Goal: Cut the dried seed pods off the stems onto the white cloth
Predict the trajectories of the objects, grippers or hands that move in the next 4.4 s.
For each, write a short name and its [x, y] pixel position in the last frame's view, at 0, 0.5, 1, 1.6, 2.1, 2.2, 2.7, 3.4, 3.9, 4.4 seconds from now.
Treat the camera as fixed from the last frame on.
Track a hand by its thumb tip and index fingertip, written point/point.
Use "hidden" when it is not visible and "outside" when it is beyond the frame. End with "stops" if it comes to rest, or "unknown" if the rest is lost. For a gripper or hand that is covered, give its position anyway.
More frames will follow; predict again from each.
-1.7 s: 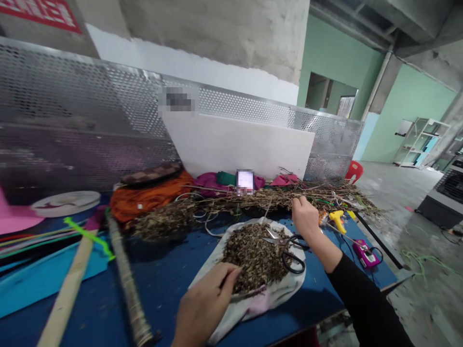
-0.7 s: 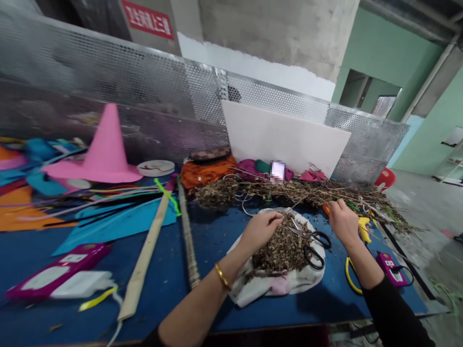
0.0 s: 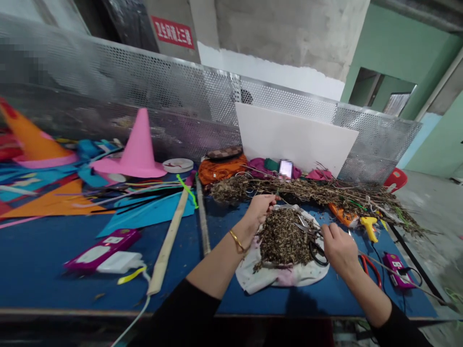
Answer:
scissors with red and yellow handles: [364, 262] [364, 262] [364, 262] [364, 262] [364, 262] [364, 262] [364, 262] [358, 258] [358, 280] [354, 273]
yellow glue gun: [370, 227] [370, 227] [370, 227] [368, 223] [372, 238] [373, 242] stops
left hand: [274, 196]/[279, 201] [283, 213]/[285, 215] [286, 224]/[288, 223] [288, 227]/[290, 227] [290, 228]/[291, 228] [290, 228]/[292, 227] [289, 231]/[296, 215] [292, 231]/[292, 228] stops
right hand: [327, 233]/[324, 232] [350, 207]/[347, 208] [362, 197]/[366, 199] [365, 233]/[383, 225] [369, 246]/[390, 233] [371, 242]/[389, 232] [299, 233]/[297, 232] [367, 277]/[369, 263] [368, 303]/[368, 282] [355, 243]/[353, 244]

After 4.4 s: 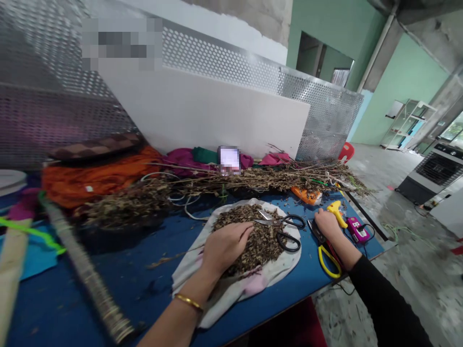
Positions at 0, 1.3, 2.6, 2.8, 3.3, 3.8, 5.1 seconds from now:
left hand: [251, 228]/[252, 225] [235, 215]/[242, 214] [249, 224]/[253, 214] [248, 224]/[246, 206] [229, 217]/[233, 202] [237, 221]/[240, 218] [248, 224]/[253, 211]
right hand: [321, 217]/[319, 218] [277, 199]/[279, 203] [259, 219]/[257, 216] [256, 223]/[251, 221] [270, 208]/[269, 211] [276, 204]/[275, 207] [256, 224]/[251, 221]

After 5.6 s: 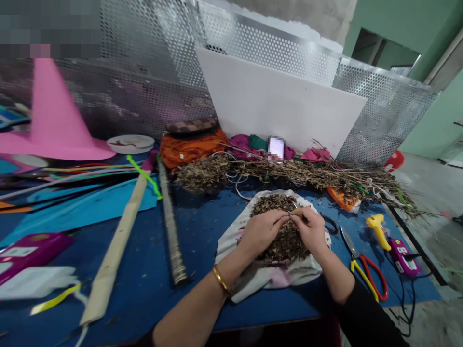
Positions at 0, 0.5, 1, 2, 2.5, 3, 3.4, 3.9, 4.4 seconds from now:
black-handled scissors: [328, 225] [328, 225] [328, 225] [321, 233] [322, 229] [327, 222] [331, 209] [347, 212] [349, 213]
left hand: [286, 217]/[290, 217] [284, 216]/[286, 217] [284, 219]/[286, 222] [272, 204]/[276, 207] [278, 208]/[280, 212] [278, 209]/[282, 211] [281, 213]/[284, 214] [297, 218]/[295, 216] [305, 230]/[302, 231]
right hand: [293, 216]/[290, 218] [363, 200]/[364, 203] [363, 204]/[363, 200] [324, 232]/[321, 218] [327, 224]/[321, 211] [332, 233]/[331, 208] [325, 209]/[323, 198] [346, 203]/[334, 201] [344, 203]/[335, 204]

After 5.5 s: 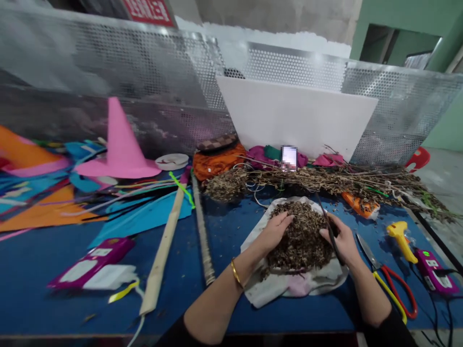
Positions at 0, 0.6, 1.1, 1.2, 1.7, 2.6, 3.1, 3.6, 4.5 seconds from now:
black-handled scissors: [331, 234] [322, 245] stops
left hand: [294, 216]/[292, 224] [298, 224]/[302, 232] [298, 224]/[305, 230] [298, 224]/[305, 229] [297, 226]/[302, 235] [296, 228]/[299, 238] [297, 228]/[302, 236] [295, 219]/[296, 227] [299, 225]/[298, 236]
right hand: [321, 231]/[323, 217] [314, 248]/[314, 228] [315, 247]/[313, 229] [315, 247]/[313, 229] [320, 245]/[314, 231] [323, 245]/[317, 233] [324, 246]/[317, 232] [321, 242]/[316, 226] [317, 246]/[314, 230]

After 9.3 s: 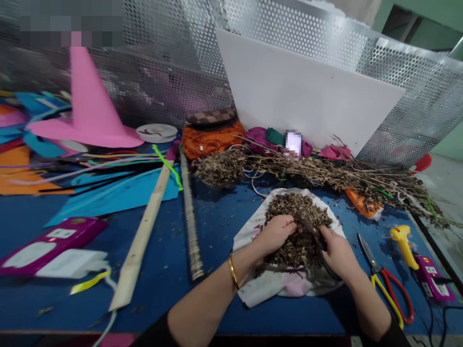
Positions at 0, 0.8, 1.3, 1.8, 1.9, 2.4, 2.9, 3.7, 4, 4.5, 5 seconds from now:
left hand: [297, 224]/[299, 234] [296, 215]/[296, 225] [299, 224]/[294, 233] [302, 223]/[304, 229] [302, 222]/[304, 228] [301, 224]/[301, 231] [296, 215]/[298, 223] [301, 223]/[300, 230] [300, 223]/[299, 230] [298, 219]/[298, 225] unknown

